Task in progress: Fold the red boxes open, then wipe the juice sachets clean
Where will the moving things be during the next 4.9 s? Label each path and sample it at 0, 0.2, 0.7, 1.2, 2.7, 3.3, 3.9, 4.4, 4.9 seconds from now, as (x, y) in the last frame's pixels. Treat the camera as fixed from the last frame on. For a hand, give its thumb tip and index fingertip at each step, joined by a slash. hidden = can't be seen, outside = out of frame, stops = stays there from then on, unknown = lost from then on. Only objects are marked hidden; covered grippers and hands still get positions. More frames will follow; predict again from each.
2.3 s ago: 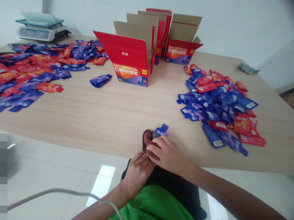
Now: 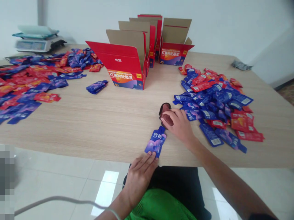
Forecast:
dark brown wiping cloth: (166, 115) (147, 138) (165, 114) (156, 126) (192, 144) (152, 138) (161, 119) (157, 116) (145, 135)
blue juice sachet: (156, 142) (158, 134) (156, 143) (155, 144) (150, 145) (143, 147) (149, 143) (149, 143) (146, 149)
left hand: (154, 166)/(160, 160) (155, 167)/(160, 162) (154, 167)/(160, 161) (154, 168)/(160, 161) (142, 148)/(137, 139) (148, 170)/(149, 160) (145, 169)/(151, 161) stops
right hand: (163, 122)/(163, 117) (152, 146)/(151, 141) (162, 121)/(162, 116) (157, 131)/(156, 127) (193, 143)/(194, 136) (151, 147)/(152, 137) (155, 128)/(157, 121) (156, 121)/(156, 117) (146, 144)/(145, 139)

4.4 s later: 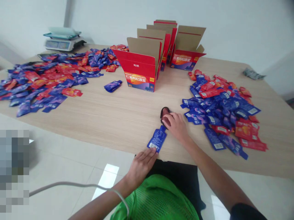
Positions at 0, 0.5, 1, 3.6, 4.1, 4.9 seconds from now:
dark brown wiping cloth: (166, 117) (154, 133) (157, 130) hidden hidden (176, 144)
blue juice sachet: (157, 140) (155, 145) (154, 145) (112, 84) (112, 84) (114, 83)
left hand: (152, 159)/(158, 154) (153, 160)/(158, 155) (153, 160)/(157, 157) (109, 89)/(109, 87) (105, 88)/(107, 85) (178, 122)/(174, 126)
right hand: (165, 121)/(165, 117) (155, 140)/(154, 136) (157, 138)/(158, 131) unknown

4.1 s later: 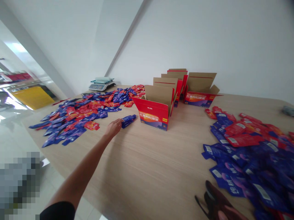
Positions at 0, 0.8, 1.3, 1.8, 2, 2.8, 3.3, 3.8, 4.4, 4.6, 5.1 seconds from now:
dark brown wiping cloth: hidden outside outside outside outside outside outside outside (192, 195) outside (201, 189)
blue juice sachet: (227, 180) (227, 180) (237, 184) (242, 187) (248, 191) (183, 214) outside (189, 209) outside (189, 213) outside
left hand: (122, 124)/(124, 121) (206, 190)/(200, 194) (243, 196)/(239, 180) (240, 192)/(237, 186) (235, 188)/(232, 186) outside/(179, 197) outside outside outside stops

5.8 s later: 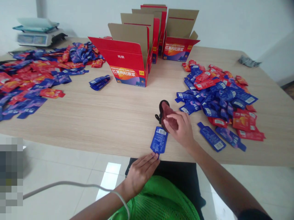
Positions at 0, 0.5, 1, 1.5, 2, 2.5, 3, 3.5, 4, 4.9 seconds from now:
dark brown wiping cloth: (167, 116) (157, 124) (180, 132) (188, 136) (190, 136) (189, 136) (184, 133) (153, 126) (149, 140) (152, 119)
blue juice sachet: (159, 141) (158, 143) (159, 142) (160, 151) (155, 135) (157, 137) (156, 138) (154, 142) (154, 134) (154, 140)
left hand: (154, 167)/(160, 161) (153, 167)/(160, 161) (155, 165)/(163, 158) (155, 165)/(161, 160) (155, 124)/(153, 117) (167, 164)/(167, 149) (158, 161)/(162, 153) (155, 163)/(159, 157) stops
right hand: (164, 125)/(164, 120) (160, 128)/(158, 125) (180, 134)/(183, 130) (188, 136)/(190, 132) (191, 136)/(193, 133) (190, 136)/(192, 133) (183, 133)/(186, 128) (155, 132)/(154, 128) (154, 146)/(152, 143) (155, 123)/(153, 120)

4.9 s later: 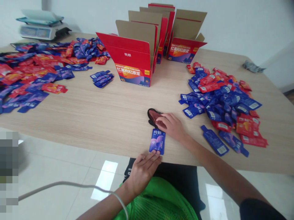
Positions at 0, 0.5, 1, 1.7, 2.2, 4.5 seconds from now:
dark brown wiping cloth: (156, 119) (154, 128) (151, 138) (152, 135) (185, 119) (187, 136)
blue juice sachet: (158, 141) (157, 144) (157, 139) (157, 144) (158, 141) (103, 78)
left hand: (157, 165)/(162, 159) (157, 165)/(162, 160) (157, 164)/(162, 160) (158, 164)/(163, 160) (161, 166)/(163, 158) (115, 94)/(115, 94)
right hand: (159, 124)/(158, 121) (158, 134)/(157, 131) (157, 146)/(156, 144) (156, 144)/(155, 141) (183, 123)/(187, 121) (186, 135)/(187, 134)

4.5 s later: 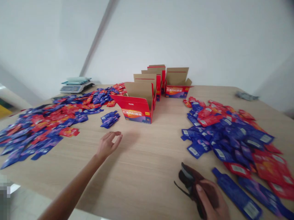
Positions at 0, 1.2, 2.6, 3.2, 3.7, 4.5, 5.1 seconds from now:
dark brown wiping cloth: (198, 187) outside (177, 173) (179, 169) (182, 158) (186, 156) (175, 166)
blue juice sachet: (237, 195) (187, 192) (176, 198) (176, 196) (177, 192) (177, 192) (176, 195)
left hand: (120, 137)/(120, 136) (187, 193)/(192, 196) outside stops
right hand: (195, 186)/(199, 183) outside (178, 185)/(178, 179) (179, 181)/(179, 174) (184, 164)/(182, 160) (186, 162)/(184, 158) (179, 174)/(177, 170)

